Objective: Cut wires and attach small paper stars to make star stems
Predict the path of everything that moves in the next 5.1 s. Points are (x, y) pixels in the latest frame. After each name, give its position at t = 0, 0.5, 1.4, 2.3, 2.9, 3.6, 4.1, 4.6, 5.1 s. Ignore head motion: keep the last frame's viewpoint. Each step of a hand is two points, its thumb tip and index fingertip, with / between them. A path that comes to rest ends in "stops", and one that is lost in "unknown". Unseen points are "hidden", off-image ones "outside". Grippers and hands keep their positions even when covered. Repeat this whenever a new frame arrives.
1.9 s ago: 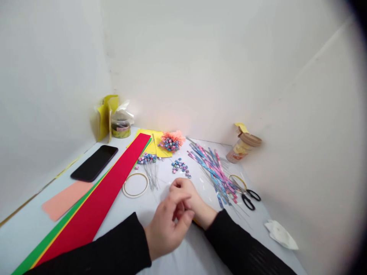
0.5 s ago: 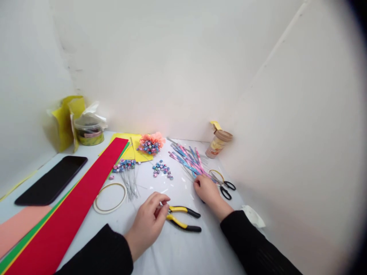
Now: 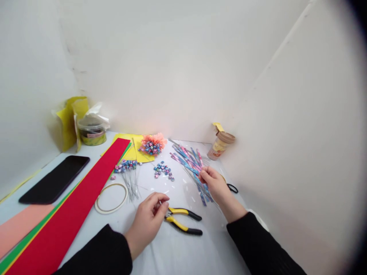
yellow and black pliers: (180, 218) (180, 218) (180, 218) (201, 197) (186, 206) (185, 208) (184, 205) (188, 202) (185, 200)
thin silver wire: (194, 168) (166, 202) (158, 194) (164, 190) (163, 194) (161, 194) (161, 194) (156, 204) (152, 210)
left hand: (168, 203)/(170, 202) (162, 190)/(161, 198) (141, 176)/(142, 179) (162, 192)/(165, 191) (167, 198)/(173, 197) (166, 199)/(174, 198) (164, 197)/(171, 199) (169, 197)/(168, 202) (169, 198)/(166, 203)
right hand: (199, 172)/(201, 177) (172, 211)/(173, 211) (194, 196)/(194, 201) (211, 213)/(197, 210) (185, 215)/(181, 204) (185, 217)/(180, 211) (182, 222)/(175, 212) (190, 208)/(186, 200) (191, 206)/(189, 199)

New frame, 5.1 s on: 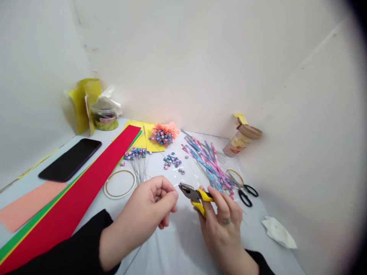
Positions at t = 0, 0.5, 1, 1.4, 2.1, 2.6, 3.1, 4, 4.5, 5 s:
yellow and black pliers: (197, 199) (194, 198) (193, 198) (191, 199) (190, 199) (203, 204) (200, 210) stops
thin silver wire: (158, 205) (159, 205) (158, 203) (158, 203) (158, 205) (169, 195) (170, 201) (173, 202) stops
left hand: (179, 194)/(175, 200) (177, 192)/(173, 198) (175, 190)/(171, 195) (172, 191)/(169, 197) (175, 190)/(172, 196) (177, 197)/(178, 203) (179, 203)/(181, 210) (178, 205)/(183, 212) (180, 206)/(184, 214) (179, 207)/(184, 217)
right hand: (202, 204)/(200, 197) (202, 204)/(198, 197) (199, 205)/(196, 197) (199, 207)/(196, 201) (198, 206)/(192, 199) (202, 211)/(198, 199) (200, 215)/(194, 201) (201, 211)/(193, 198) (200, 211)/(193, 194) (201, 215)/(191, 200)

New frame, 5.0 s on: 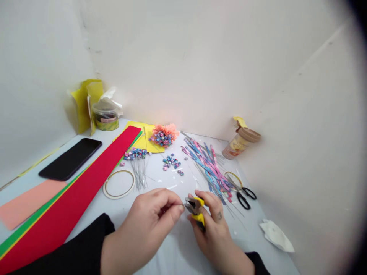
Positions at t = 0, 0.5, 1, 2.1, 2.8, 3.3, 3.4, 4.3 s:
yellow and black pliers: (197, 211) (198, 214) (201, 214) (199, 217) (182, 211) (185, 213) stops
thin silver wire: (173, 203) (173, 204) (171, 200) (175, 206) (174, 204) (184, 206) (191, 200) (195, 175)
left hand: (178, 207)/(182, 217) (178, 204)/(181, 216) (176, 198)/(178, 208) (176, 207)/(181, 215) (170, 202)/(177, 203) (177, 213)/(181, 212) (174, 207)/(178, 206) (174, 170)/(180, 165)
right hand: (199, 216)/(189, 201) (199, 219)/(190, 210) (195, 221)/(188, 203) (195, 222)/(185, 212) (177, 228)/(179, 209) (196, 207)/(189, 210) (204, 197)/(199, 200) (195, 174)/(190, 174)

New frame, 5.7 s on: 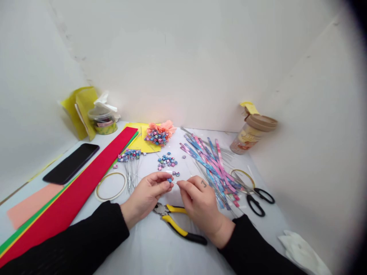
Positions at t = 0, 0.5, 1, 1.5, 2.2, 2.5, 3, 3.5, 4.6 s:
thin silver wire: (179, 184) (179, 185) (180, 187) (180, 188) (179, 188) (179, 188) (178, 187) (179, 187) (178, 193)
small blue-pink paper star: (170, 180) (171, 182) (172, 185) (172, 186) (172, 186) (172, 186) (172, 185) (173, 185) (175, 190)
left hand: (172, 184)/(170, 177) (174, 185)/(171, 178) (173, 186)/(174, 182) (173, 189)/(175, 184) (174, 188)/(174, 183) (174, 190)/(174, 185) (175, 189)/(174, 183) (175, 188)/(174, 183) (177, 195)/(173, 194)
right hand: (184, 187)/(176, 184) (184, 187)/(176, 185) (186, 189)/(178, 189) (186, 189)/(178, 191) (186, 191)/(177, 191) (185, 191)/(177, 192) (184, 190)/(177, 190) (183, 189)/(178, 190) (184, 194)/(178, 200)

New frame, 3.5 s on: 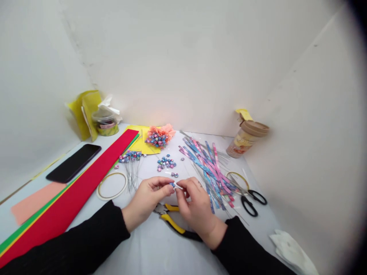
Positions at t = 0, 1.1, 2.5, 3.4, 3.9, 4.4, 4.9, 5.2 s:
thin silver wire: (178, 186) (177, 192) (178, 194) (176, 187) (173, 193) (170, 189) (151, 168) (171, 184)
small blue-pink paper star: (173, 185) (174, 189) (173, 191) (172, 185) (172, 194) (174, 189) (177, 183) (179, 179)
left hand: (174, 187)/(173, 183) (176, 193)/(172, 193) (176, 196)/(173, 194) (170, 184)/(171, 184) (166, 194)/(174, 196) (163, 186)/(169, 188) (150, 163)/(148, 165) (167, 183)/(166, 185)
right hand: (182, 189)/(177, 189) (183, 193)/(177, 198) (182, 194)/(178, 199) (180, 188)/(174, 188) (181, 195)/(173, 197) (177, 190)/(172, 185) (191, 173)/(194, 163) (182, 176)/(182, 175)

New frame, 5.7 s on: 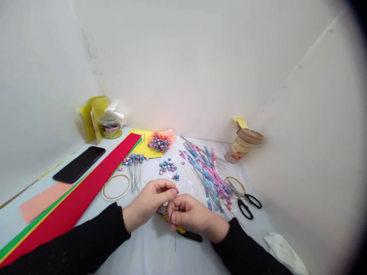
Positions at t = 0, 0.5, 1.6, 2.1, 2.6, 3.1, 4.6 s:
thin silver wire: (175, 210) (169, 195) (168, 189) (168, 184) stops
small blue-pink paper star: (174, 178) (164, 164) (159, 161) (162, 154) (162, 155) (156, 156) (157, 156)
left hand: (178, 191)/(176, 193) (172, 182)/(171, 185) (169, 175)/(167, 177) (174, 183)/(172, 184) (174, 186)/(172, 186) (173, 185)/(170, 187) (172, 186)/(168, 188)
right hand: (170, 219)/(172, 220) (169, 208)/(174, 207) (171, 202)/(176, 203) (173, 198)/(172, 198) (171, 197)/(173, 198) (170, 197)/(172, 200) (174, 199)/(171, 203)

